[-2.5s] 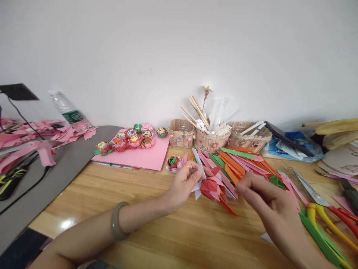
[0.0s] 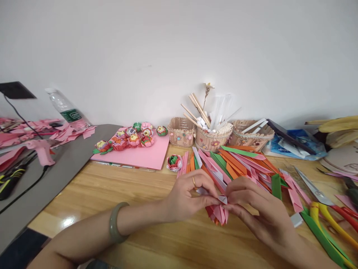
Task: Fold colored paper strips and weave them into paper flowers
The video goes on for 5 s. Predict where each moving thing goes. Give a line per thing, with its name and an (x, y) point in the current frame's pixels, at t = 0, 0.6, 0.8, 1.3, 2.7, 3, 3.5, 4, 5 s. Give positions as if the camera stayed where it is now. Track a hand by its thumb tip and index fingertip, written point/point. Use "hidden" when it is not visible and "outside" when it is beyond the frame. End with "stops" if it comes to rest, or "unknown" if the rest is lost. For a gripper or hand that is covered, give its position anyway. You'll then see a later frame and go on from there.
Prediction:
red, pink and white paper lotus flower: (218, 210) (219, 209) (217, 209) (217, 218) (216, 207) (220, 205) (214, 212) (217, 213) (215, 195)
left hand: (223, 202)/(217, 201) (222, 205)/(220, 202) (222, 203)/(218, 202) (223, 201)/(216, 194) (212, 190)/(213, 190) (223, 190)/(217, 188) (232, 227)/(229, 217) (227, 218)/(226, 213) (219, 189)/(217, 191)
right hand: (227, 203)/(228, 209) (243, 208)/(227, 217) (237, 206)/(226, 213) (221, 196)/(224, 202) (225, 196)/(221, 196) (229, 195)/(222, 192) (229, 183)/(228, 185) (226, 181)/(232, 196) (218, 191)/(223, 202)

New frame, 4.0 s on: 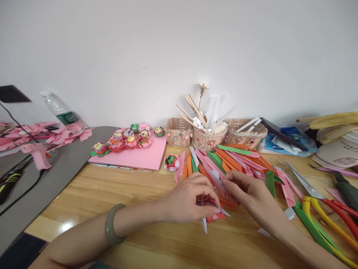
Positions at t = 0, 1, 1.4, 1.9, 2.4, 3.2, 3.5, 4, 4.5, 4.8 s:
red, pink and white paper lotus flower: (213, 210) (210, 192) (208, 187) (211, 193) (213, 197) (208, 192) (207, 191) (206, 191) (207, 184) (213, 187)
left hand: (222, 215)/(222, 210) (214, 186)/(212, 188) (206, 175)/(203, 180) (210, 186)/(209, 190) (211, 197)/(212, 198) (206, 183)/(206, 186) (203, 180)/(203, 184) (202, 177)/(202, 181) (198, 169)/(196, 174) (202, 167)/(198, 172)
right hand: (221, 179)/(227, 193) (213, 188)/(218, 199) (213, 187)/(221, 200) (214, 187)/(215, 196) (215, 190)/(218, 201) (210, 190)/(216, 203) (211, 190)/(218, 204) (211, 191)/(219, 207) (217, 187)/(229, 204) (223, 175)/(214, 172)

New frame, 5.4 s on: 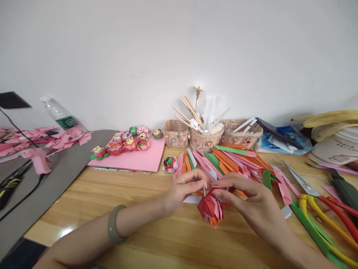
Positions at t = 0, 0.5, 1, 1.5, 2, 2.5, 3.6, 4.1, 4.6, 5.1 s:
red, pink and white paper lotus flower: (210, 208) (218, 203) (221, 195) (214, 207) (207, 209) (211, 212) (208, 205) (212, 201) (207, 186) (204, 187)
left hand: (206, 182)/(205, 188) (209, 197)/(221, 187) (210, 199)/(222, 180) (215, 199)/(215, 197) (214, 190)/(208, 190) (210, 196)/(207, 193) (205, 189)/(206, 189) (212, 186)/(210, 185) (203, 180)/(204, 182) (196, 176)/(198, 179)
right hand: (213, 190)/(211, 191) (219, 190)/(220, 189) (225, 185)/(228, 185) (217, 196)/(225, 200) (213, 197)/(217, 197) (212, 193)/(213, 195) (214, 191)/(210, 192) (220, 192)/(214, 193) (209, 184)/(214, 197) (209, 187)/(218, 200)

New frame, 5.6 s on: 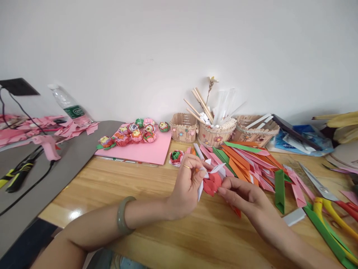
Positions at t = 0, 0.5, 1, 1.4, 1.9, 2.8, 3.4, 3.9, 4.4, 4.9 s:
red, pink and white paper lotus flower: (211, 182) (213, 176) (223, 198) (224, 202) (221, 200) (218, 197) (218, 201) (224, 197) (220, 188) (216, 179)
left hand: (204, 170)/(205, 173) (206, 157)/(201, 159) (217, 169)/(217, 177) (230, 186)/(227, 188) (222, 183)/(224, 182) (220, 182)/(216, 178) (220, 185)/(215, 183) (220, 179)/(219, 173) (237, 214)/(233, 176) (221, 191)/(215, 171)
right hand: (216, 187)/(222, 201) (235, 172)/(233, 176) (230, 178)/(226, 184) (223, 182)/(222, 185) (222, 182)/(220, 183) (220, 181)/(219, 182) (221, 184)/(224, 189) (238, 185)/(233, 190) (245, 188)/(238, 190) (224, 184)/(229, 198)

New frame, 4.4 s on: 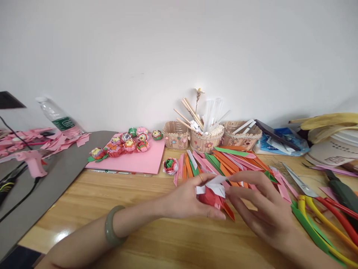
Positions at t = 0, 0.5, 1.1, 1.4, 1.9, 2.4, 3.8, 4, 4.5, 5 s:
red, pink and white paper lotus flower: (211, 194) (208, 185) (207, 187) (207, 186) (215, 199) (214, 196) (210, 205) (214, 205) (213, 189) (208, 182)
left hand: (227, 218)/(223, 180) (213, 196)/(207, 176) (214, 201)/(208, 175) (223, 211)/(216, 179) (222, 224)/(223, 188) (216, 188)/(222, 180) (210, 190)/(207, 191) (212, 188)/(206, 186) (222, 208)/(218, 182) (214, 194)/(214, 174)
right hand: (233, 192)/(227, 194) (214, 190)/(220, 203) (213, 192)/(220, 204) (217, 190)/(226, 204) (220, 183)/(217, 182) (222, 189)/(217, 183) (219, 191)/(216, 195) (223, 192)/(218, 194) (232, 185)/(228, 187) (215, 184)/(221, 196)

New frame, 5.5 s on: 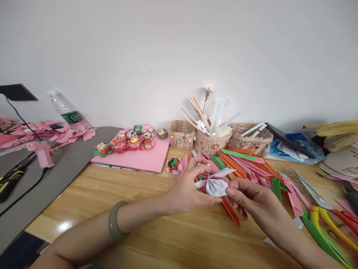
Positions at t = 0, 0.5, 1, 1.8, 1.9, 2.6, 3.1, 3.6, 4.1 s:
red, pink and white paper lotus flower: (214, 185) (214, 184) (228, 199) (225, 203) (224, 205) (218, 216) (219, 214) (221, 208) (213, 190)
left hand: (225, 203)/(221, 178) (227, 203)/(219, 173) (222, 194)/(227, 190) (221, 192)/(226, 187) (221, 193)/(225, 191) (225, 198)/(215, 191) (222, 195)/(216, 194) (236, 215)/(234, 203) (221, 200)/(221, 182)
right hand: (223, 187)/(230, 202) (221, 188)/(231, 202) (234, 182)/(230, 184) (224, 191)/(221, 186) (224, 191)/(226, 193) (221, 198)/(224, 202) (223, 196)/(223, 200) (235, 196)/(232, 203) (224, 189)/(228, 204)

